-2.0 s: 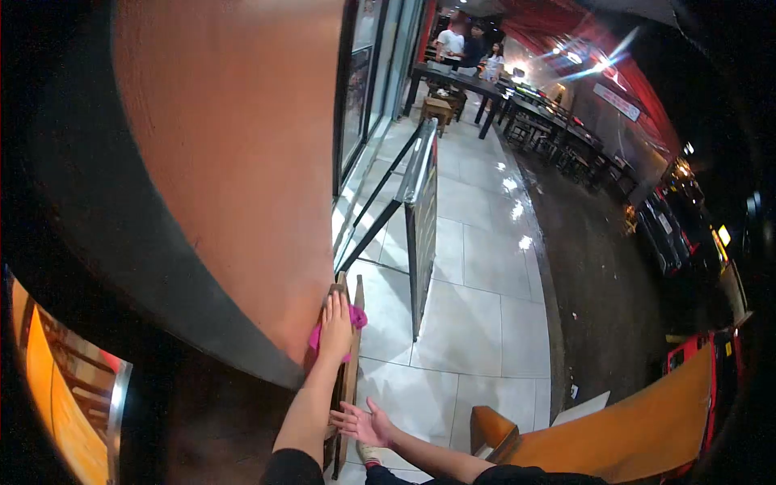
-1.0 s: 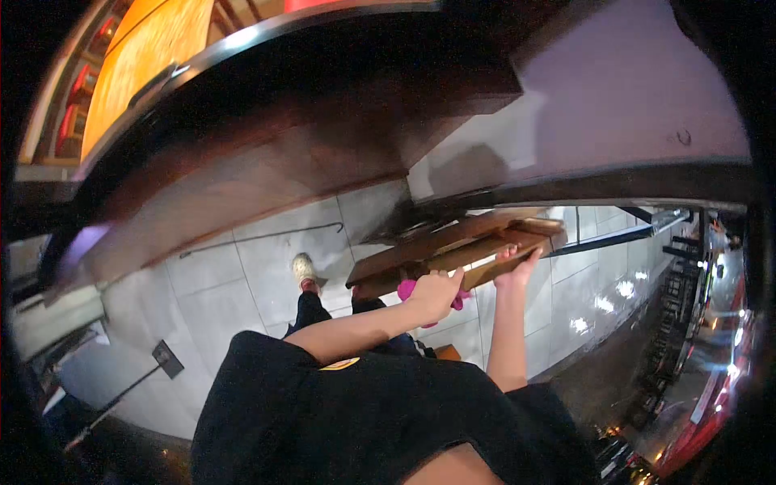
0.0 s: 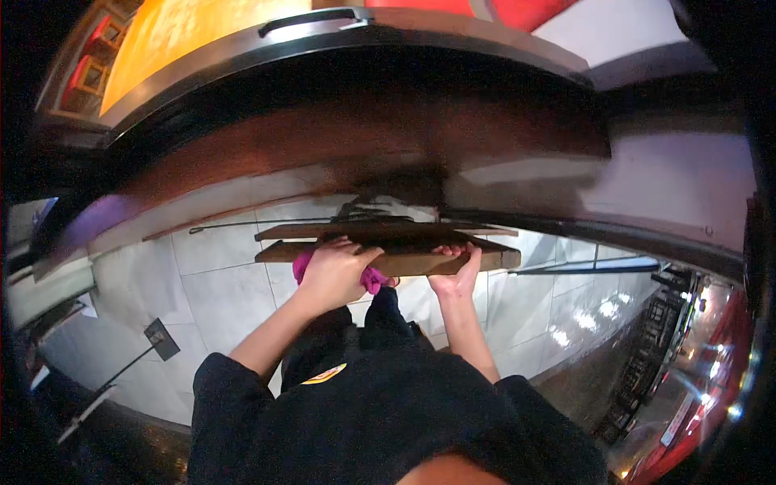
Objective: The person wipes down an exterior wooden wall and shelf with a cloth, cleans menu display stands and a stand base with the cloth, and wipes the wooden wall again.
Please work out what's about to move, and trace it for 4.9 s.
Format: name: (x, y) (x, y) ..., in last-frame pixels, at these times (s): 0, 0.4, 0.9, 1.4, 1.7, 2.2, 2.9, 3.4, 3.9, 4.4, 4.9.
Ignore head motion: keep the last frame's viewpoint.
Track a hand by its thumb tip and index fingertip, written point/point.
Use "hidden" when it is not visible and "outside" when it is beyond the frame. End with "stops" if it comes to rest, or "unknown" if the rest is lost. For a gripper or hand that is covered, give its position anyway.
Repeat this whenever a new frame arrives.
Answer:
magenta cleaning cloth: (352, 273) (331, 253) (316, 240) (324, 210) (322, 218) (358, 227) (332, 229) (322, 202) (279, 277) (340, 383) (319, 415)
folded wooden chair: (390, 251) (381, 240) (377, 226) (386, 203) (392, 214) (396, 219) (377, 220) (395, 199) (390, 181) (380, 186) (380, 177)
left hand: (364, 281)/(375, 253) (338, 265)/(356, 229) (339, 249)/(350, 213) (361, 224)/(369, 193) (366, 227)/(370, 194) (364, 231)/(376, 201) (337, 237)/(344, 201) (351, 206)/(361, 179) (317, 272)/(318, 262) (340, 384)/(333, 376) (318, 417)/(310, 411)
right hand: (471, 239)/(463, 249) (456, 228)/(451, 237) (458, 203)/(446, 201) (489, 195)/(461, 183) (491, 203)/(458, 192) (494, 208)/(464, 196) (473, 195)/(442, 189) (474, 163)/(440, 145) (463, 147)/(442, 136) (461, 164)/(438, 179) (420, 143)/(407, 139)

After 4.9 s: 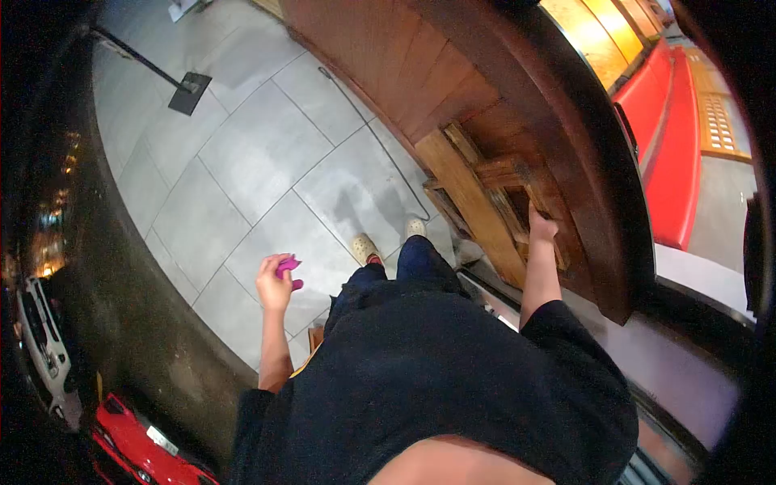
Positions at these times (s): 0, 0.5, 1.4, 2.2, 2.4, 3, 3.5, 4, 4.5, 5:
magenta cleaning cloth: (289, 269) (324, 250) (391, 195) (92, 147) (69, 145) hidden hidden hidden hidden hidden
folded wooden chair: (491, 200) (493, 204) (475, 180) stops
left hand: (283, 270)/(287, 256) (321, 247)/(328, 235) (384, 177)/(369, 172) (81, 158)/(86, 155) (58, 156)/(65, 144) unknown
right hand: (560, 210)/(552, 200) (561, 214)/(549, 205) (411, 168)/(405, 165) (103, 91)/(106, 87) (96, 48)/(105, 36) unknown

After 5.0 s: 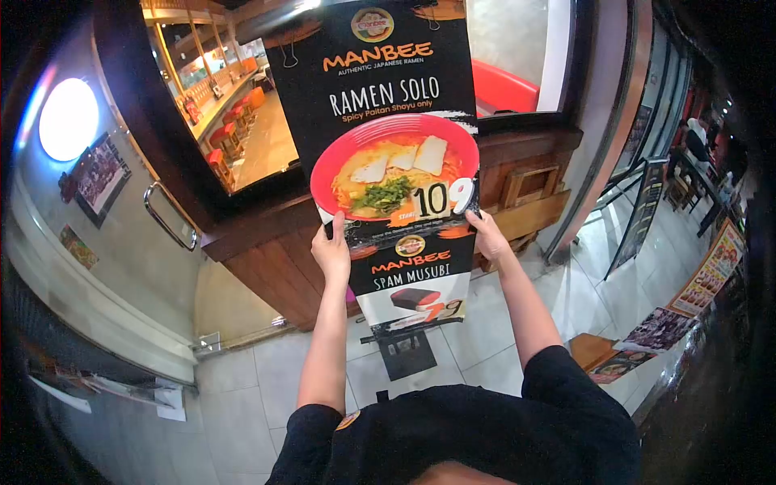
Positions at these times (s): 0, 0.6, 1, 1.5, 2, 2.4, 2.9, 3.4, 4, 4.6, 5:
magenta cleaning cloth: (349, 295) (335, 263) (326, 242) (474, 117) (469, 203) (482, 80) (384, 77) (329, 102) (391, 186) (469, 224) (345, 175)
ramen poster sign on black stand: (404, 224) (416, 220) (399, 210) (402, 203) (407, 201) (396, 199) (393, 211) (398, 218) (427, 213) stops
left hand: (340, 215)/(339, 222) (357, 189)/(361, 194) (327, 186)/(330, 194) (501, 165)/(498, 118) (473, 228)/(488, 204) (495, 136)/(498, 104) (406, 77)/(382, 51) (371, 93)/(350, 76) (417, 170)/(398, 159) (497, 229)/(478, 201) (328, 174)/(323, 160)
right hand: (467, 212)/(458, 209) (479, 243)/(477, 241) (485, 166)/(484, 162) (517, 118)/(484, 103) (533, 120)/(481, 111) (523, 128)/(482, 110) (516, 131)/(480, 117) (519, 130)/(482, 116) (526, 129)/(484, 117) (527, 131)/(490, 122) (502, 175)/(483, 162)

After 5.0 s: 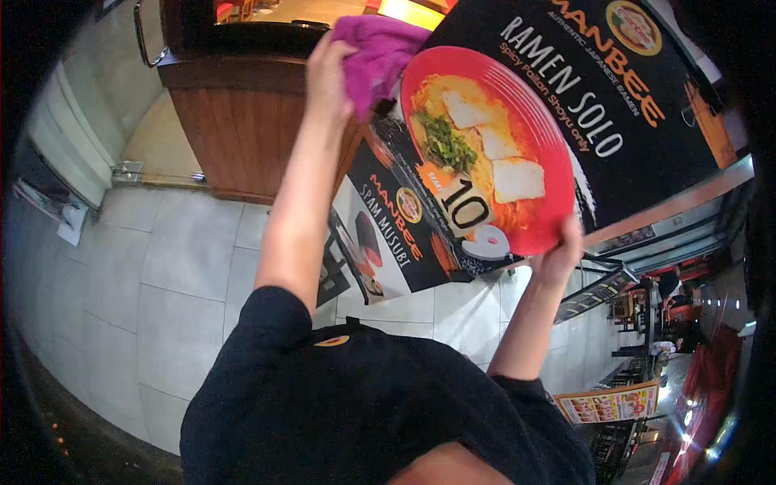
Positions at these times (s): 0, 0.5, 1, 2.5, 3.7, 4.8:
magenta cleaning cloth: (373, 61) (424, 233) (393, 191) (345, 227) (315, 241) (352, 268)
ramen poster sign on black stand: (449, 182) (455, 189) (457, 187) (495, 205) (478, 224) (493, 215)
left hand: (353, 46)/(360, 25) (454, 258)/(453, 224) (424, 227)/(411, 199) (364, 252)/(360, 242) (314, 232)/(319, 225) (372, 292)/(369, 283)
right hand: (571, 218)/(555, 182) (522, 246)/(491, 237) (515, 240)/(485, 227) (523, 230)/(507, 218) (389, 377)/(394, 379) (389, 329)/(404, 306)

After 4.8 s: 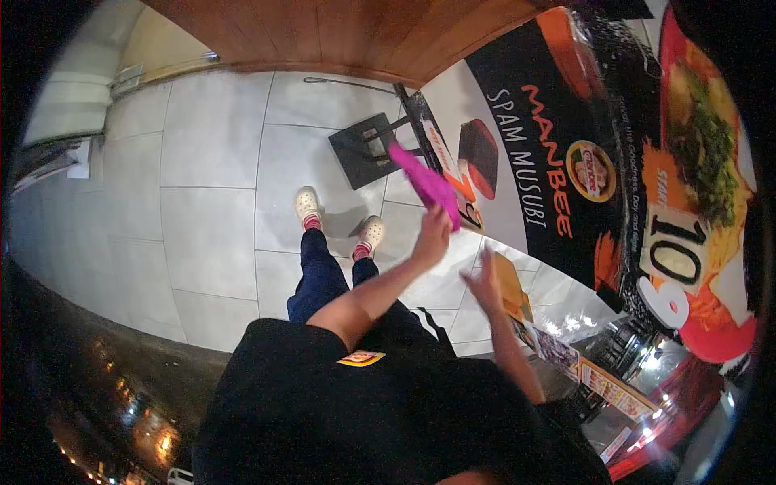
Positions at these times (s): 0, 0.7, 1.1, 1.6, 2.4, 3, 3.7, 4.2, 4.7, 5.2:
magenta cleaning cloth: (427, 184) (448, 214) (440, 137) (451, 256) (721, 297) hidden hidden hidden hidden hidden
ramen poster sign on black stand: (624, 182) (648, 174) (640, 172) (626, 185) (678, 208) (684, 262) hidden hidden hidden hidden
left hand: (449, 223)/(448, 210) (454, 213)/(454, 210) (438, 120)/(435, 119) (452, 251)/(466, 235) (669, 341)/(699, 326) unknown
right hand: (462, 273)/(486, 247) (463, 211)/(466, 201) (456, 212)/(463, 201) (490, 312)/(497, 260) (589, 311)/(618, 275) (611, 335)/(623, 314) (329, 314)/outside (138, 73)/(144, 48) unknown

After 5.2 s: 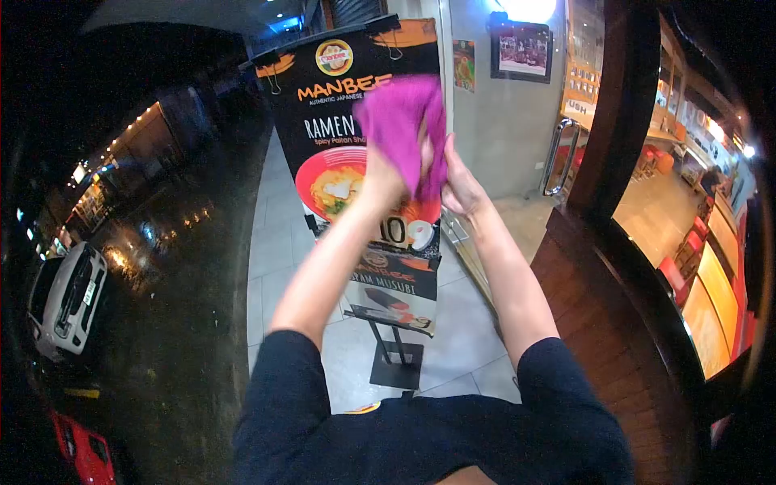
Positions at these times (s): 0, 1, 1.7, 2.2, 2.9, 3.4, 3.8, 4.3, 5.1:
magenta cleaning cloth: (403, 127) (307, 45) (238, 70) (204, 113) (404, 258) (205, 404) (269, 388) (265, 347) (323, 158)
left hand: (430, 135)/(432, 111) (331, 51)/(324, 23) (214, 66)/(219, 62) (183, 97)/(192, 87) (401, 267)/(407, 256) (250, 465)/(298, 476) (257, 448)/(265, 447) (278, 375)/(299, 359) (312, 99)/(309, 91)
right hand: (452, 133)/(411, 137) (408, 156)/(408, 151) (414, 187)/(408, 182) (418, 216)/(409, 221) (425, 199)/(413, 217) (413, 196)/(417, 194) (361, 378)/(339, 350) (281, 425)/(277, 417) (423, 207)/(444, 193)

